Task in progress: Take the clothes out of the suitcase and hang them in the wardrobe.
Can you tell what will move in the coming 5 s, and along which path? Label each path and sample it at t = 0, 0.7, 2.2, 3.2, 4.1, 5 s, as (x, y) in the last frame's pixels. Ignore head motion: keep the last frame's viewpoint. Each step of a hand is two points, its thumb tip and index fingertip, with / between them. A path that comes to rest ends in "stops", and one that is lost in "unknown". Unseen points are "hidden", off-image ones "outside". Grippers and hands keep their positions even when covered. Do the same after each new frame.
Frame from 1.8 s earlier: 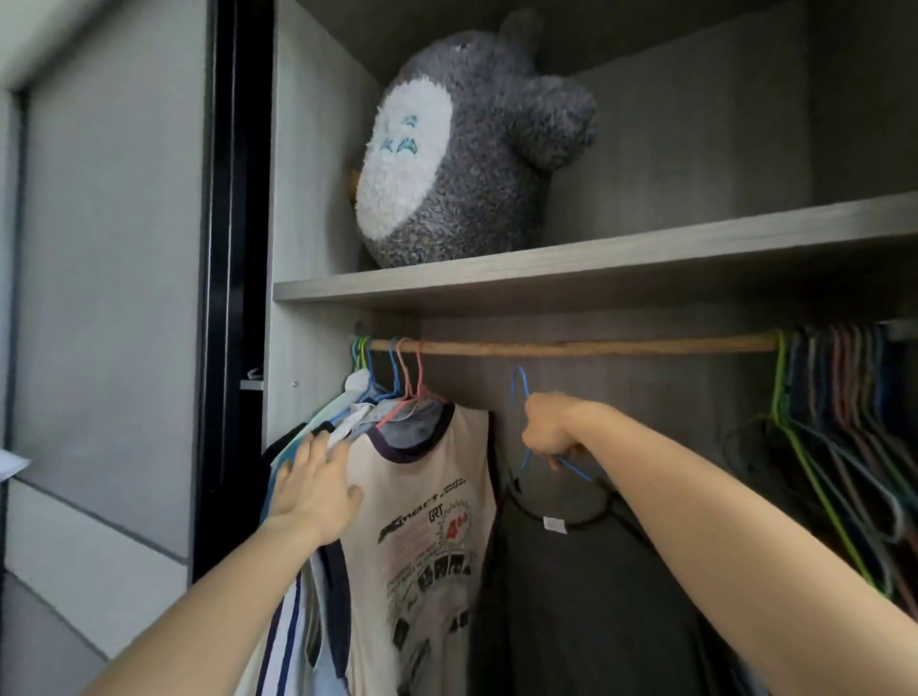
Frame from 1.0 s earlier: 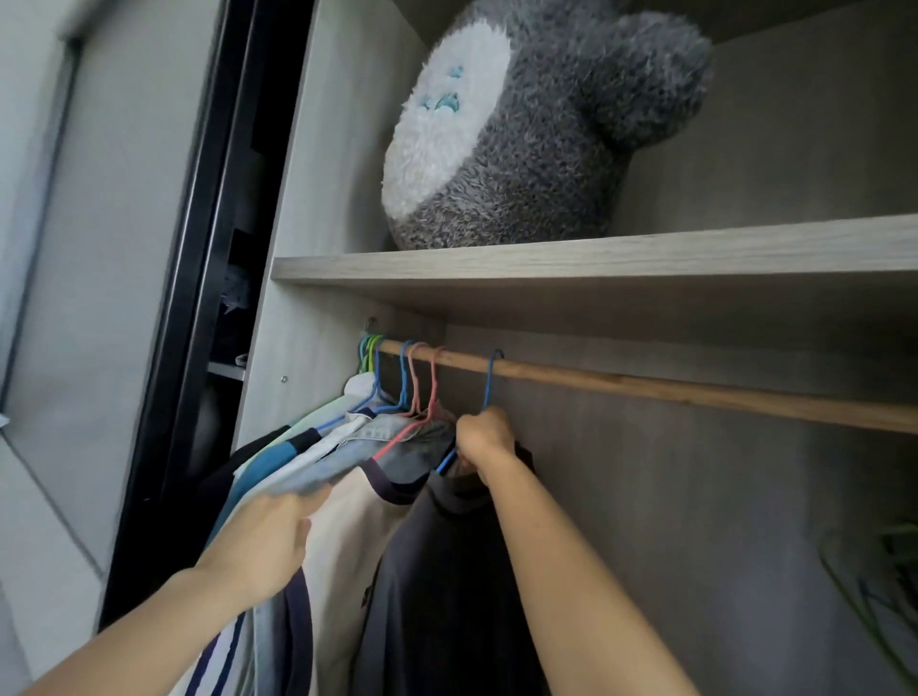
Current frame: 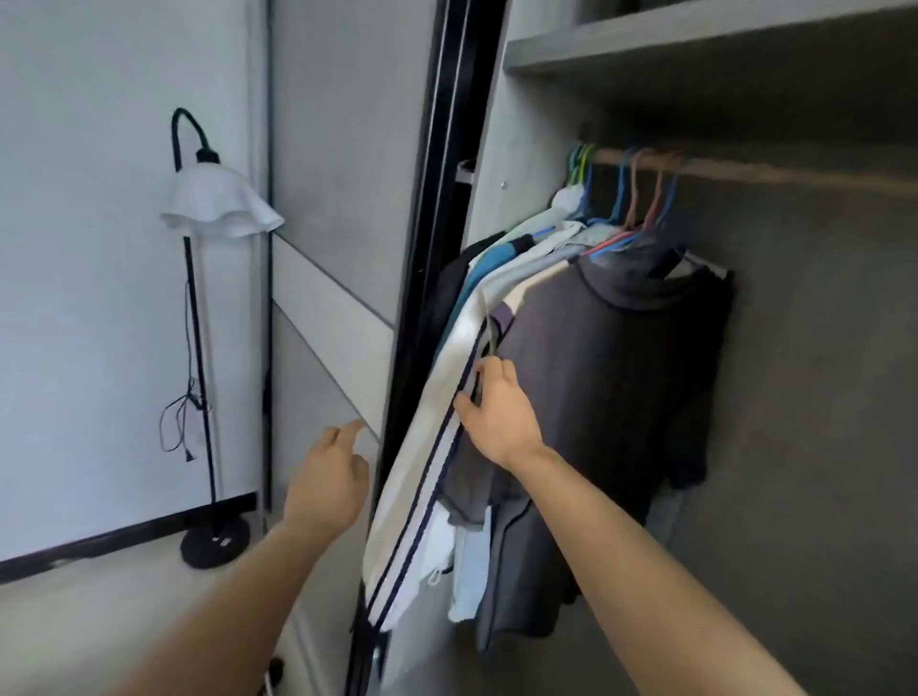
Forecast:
black turtleneck sweater: hidden outside outside outside (244, 592) (173, 529)
left hand: (352, 454)/(359, 419) outside outside outside (98, 414)/(140, 445) outside/(24, 313)
right hand: (460, 390)/(473, 369) outside outside (90, 622)/(74, 639) (403, 295)/(388, 309) (477, 317)/(476, 321)

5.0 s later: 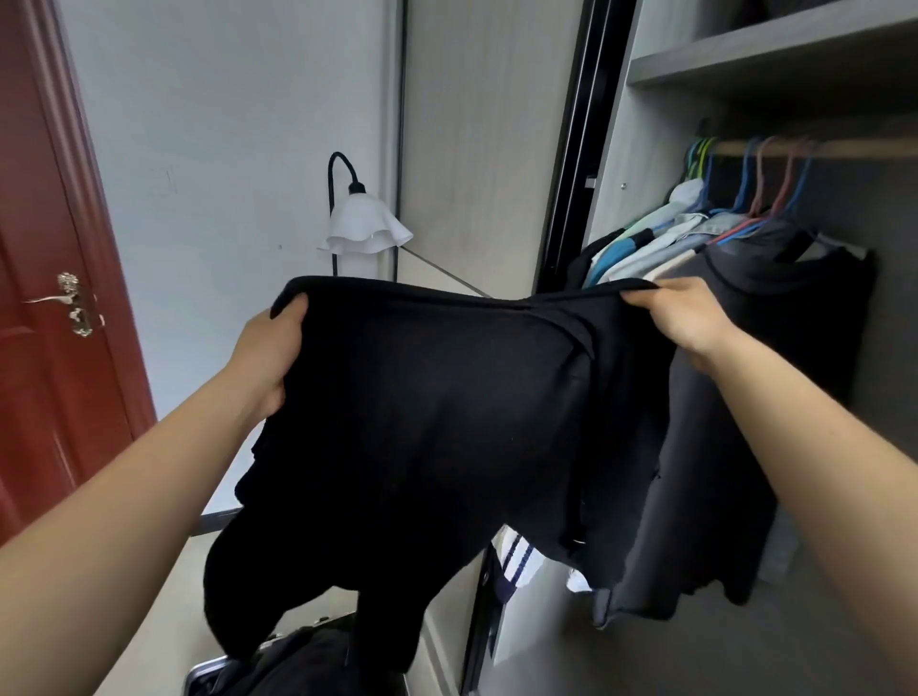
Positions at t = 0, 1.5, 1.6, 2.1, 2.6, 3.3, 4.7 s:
black turtleneck sweater: (438, 431) (467, 576) (462, 570) (431, 505) (447, 591) (428, 574) (492, 543)
left hand: (309, 291)/(328, 301) (459, 393)/(457, 403) (457, 387)/(454, 396) (385, 425)/(379, 441) (454, 440)/(443, 444) (423, 423)/(420, 425) (437, 440)/(442, 444)
right hand: (618, 299)/(615, 303) (479, 519)/(516, 543) (480, 519)/(511, 536) (507, 322)/(495, 355) (455, 381)/(452, 413) (510, 488)/(519, 488) (553, 451)/(558, 441)

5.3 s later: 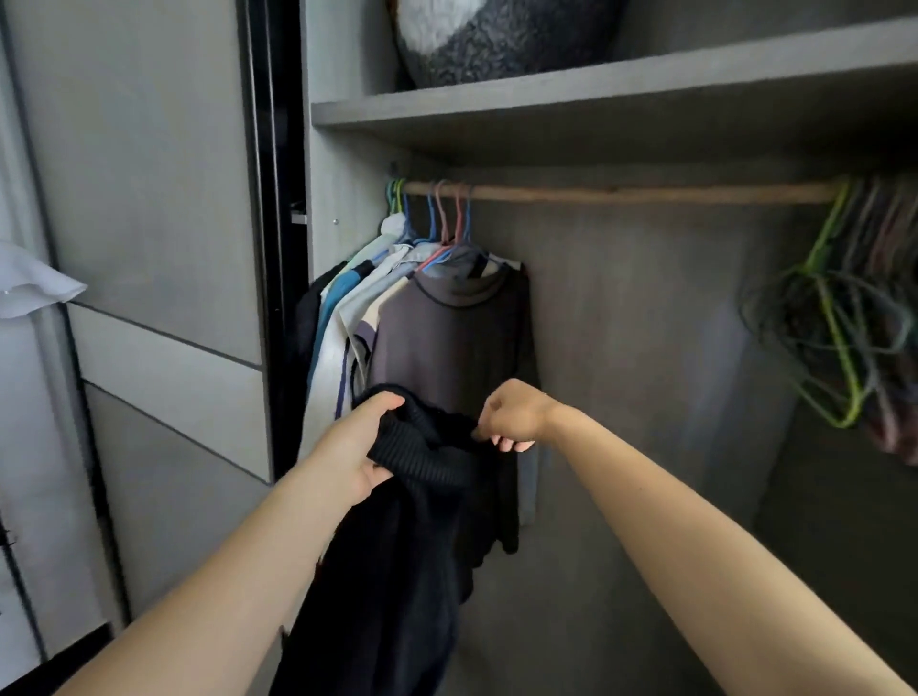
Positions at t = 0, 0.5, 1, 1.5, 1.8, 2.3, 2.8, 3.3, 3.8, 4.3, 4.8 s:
black turtleneck sweater: (387, 560) (506, 499) (514, 490) (416, 558) (379, 625) (351, 664) (306, 648) (297, 681) (295, 692) (273, 649) (379, 597)
lime green wire hanger: (825, 294) (831, 232) (763, 271) (594, 409) (516, 321) (352, 448) (306, 525) (310, 510) (288, 483) (288, 428) (408, 396)
left hand: (411, 396)/(403, 407) (515, 360)/(505, 366) (534, 364)/(521, 374) (437, 417)/(429, 426) (406, 440)/(393, 454) (282, 462)/(286, 468) (143, 456)/(165, 499) (148, 558)/(131, 559) (151, 609)/(153, 600) (192, 491)/(171, 522) (327, 465)/(332, 460)
right hand: (475, 437)/(485, 439) (786, 263)/(773, 258) (758, 236)/(767, 236) (608, 351)/(606, 373) (551, 279)/(554, 303) (393, 450)/(394, 485) (346, 527)/(345, 550) (267, 546)/(282, 568) (279, 502)/(299, 525) (390, 500)/(386, 486) (426, 479)/(412, 481)

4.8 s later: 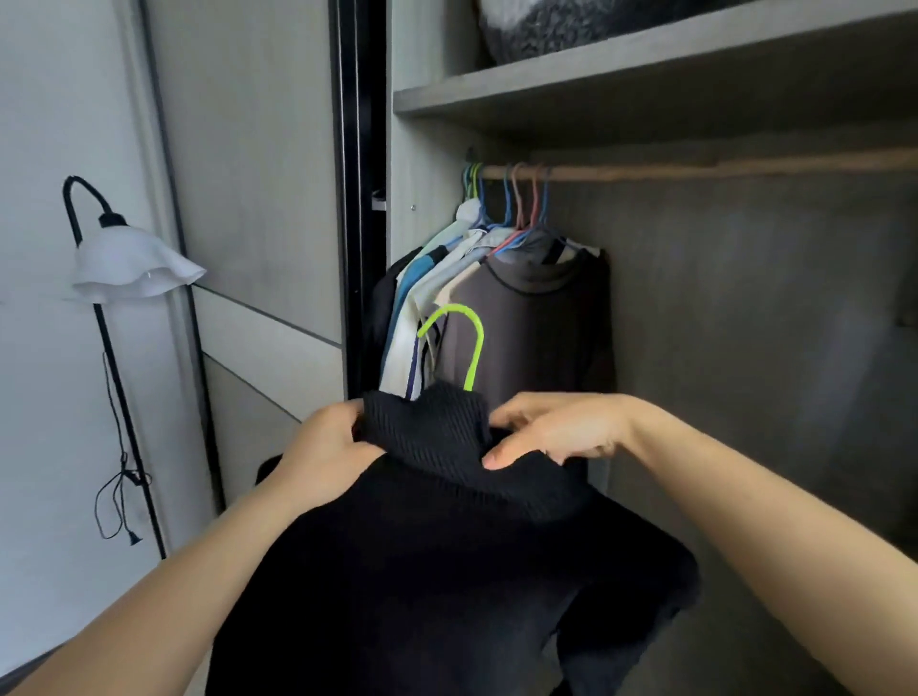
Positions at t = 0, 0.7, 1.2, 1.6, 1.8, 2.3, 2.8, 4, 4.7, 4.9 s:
black turtleneck sweater: (438, 574) (731, 414) (608, 353) (554, 359) (538, 362) (544, 350) stops
lime green wire hanger: (470, 376) (689, 151) (631, 151) (592, 196) (572, 199) (560, 201) stops
left hand: (392, 440)/(397, 436) (489, 315)/(487, 272) (451, 309)/(471, 287) (457, 312)/(477, 320) (452, 316)/(469, 325) (438, 330)/(444, 299) outside/(175, 692) outside outside outside
right hand: (486, 462)/(471, 462) (679, 206)/(670, 216) (598, 198)/(598, 220) (562, 235)/(564, 244) (542, 232)/(541, 243) (504, 267)/(517, 261) (280, 636)/(295, 615) outside outside outside

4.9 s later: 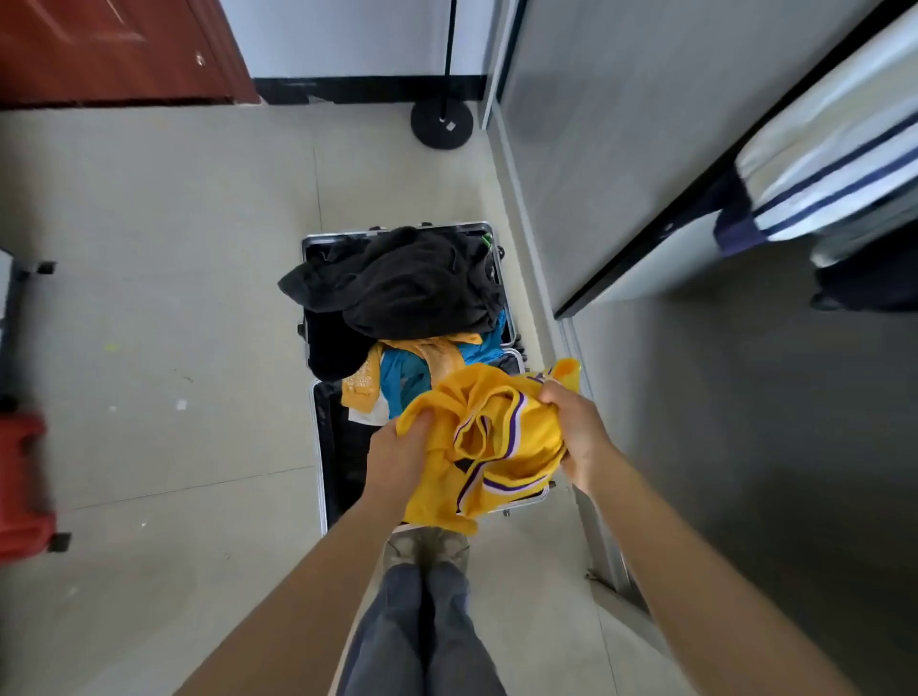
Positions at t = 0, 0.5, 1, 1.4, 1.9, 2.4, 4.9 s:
yellow Lakers jersey: (480, 442) (568, 441) (849, 268) outside outside outside hidden
left hand: (436, 401)/(438, 424) (532, 346)/(548, 324) outside (782, 366)/(824, 363) outside unknown
right hand: (530, 397)/(522, 401) (655, 279)/(629, 304) outside unknown

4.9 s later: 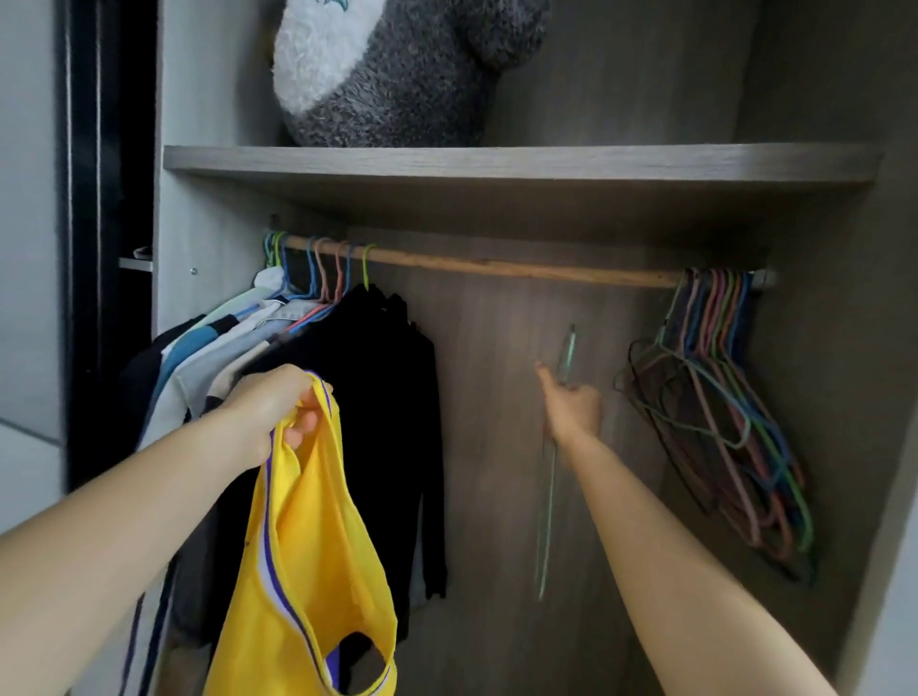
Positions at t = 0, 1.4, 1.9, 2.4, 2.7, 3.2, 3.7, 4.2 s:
yellow Lakers jersey: (308, 574) (266, 685) (315, 694) (273, 686) (271, 675) (340, 653) (464, 550) (424, 448)
pale teal wire hanger: (555, 438) (402, 469) (357, 464) (325, 445) (313, 436) (351, 444) (433, 351) (449, 293)
left hand: (310, 392)/(325, 390) (142, 443)/(127, 464) (240, 467)/(238, 477) (210, 439)/(184, 468) (199, 455)/(203, 445) (260, 467)/(266, 455) (305, 413)/(302, 364) (260, 372)/(282, 342)
right hand: (534, 358)/(539, 396) (368, 458)/(401, 483) (320, 435)/(351, 462) (411, 489)/(407, 478) (444, 488)/(433, 456) (408, 465)/(405, 475) (456, 355)/(468, 361) (429, 296)/(427, 302)

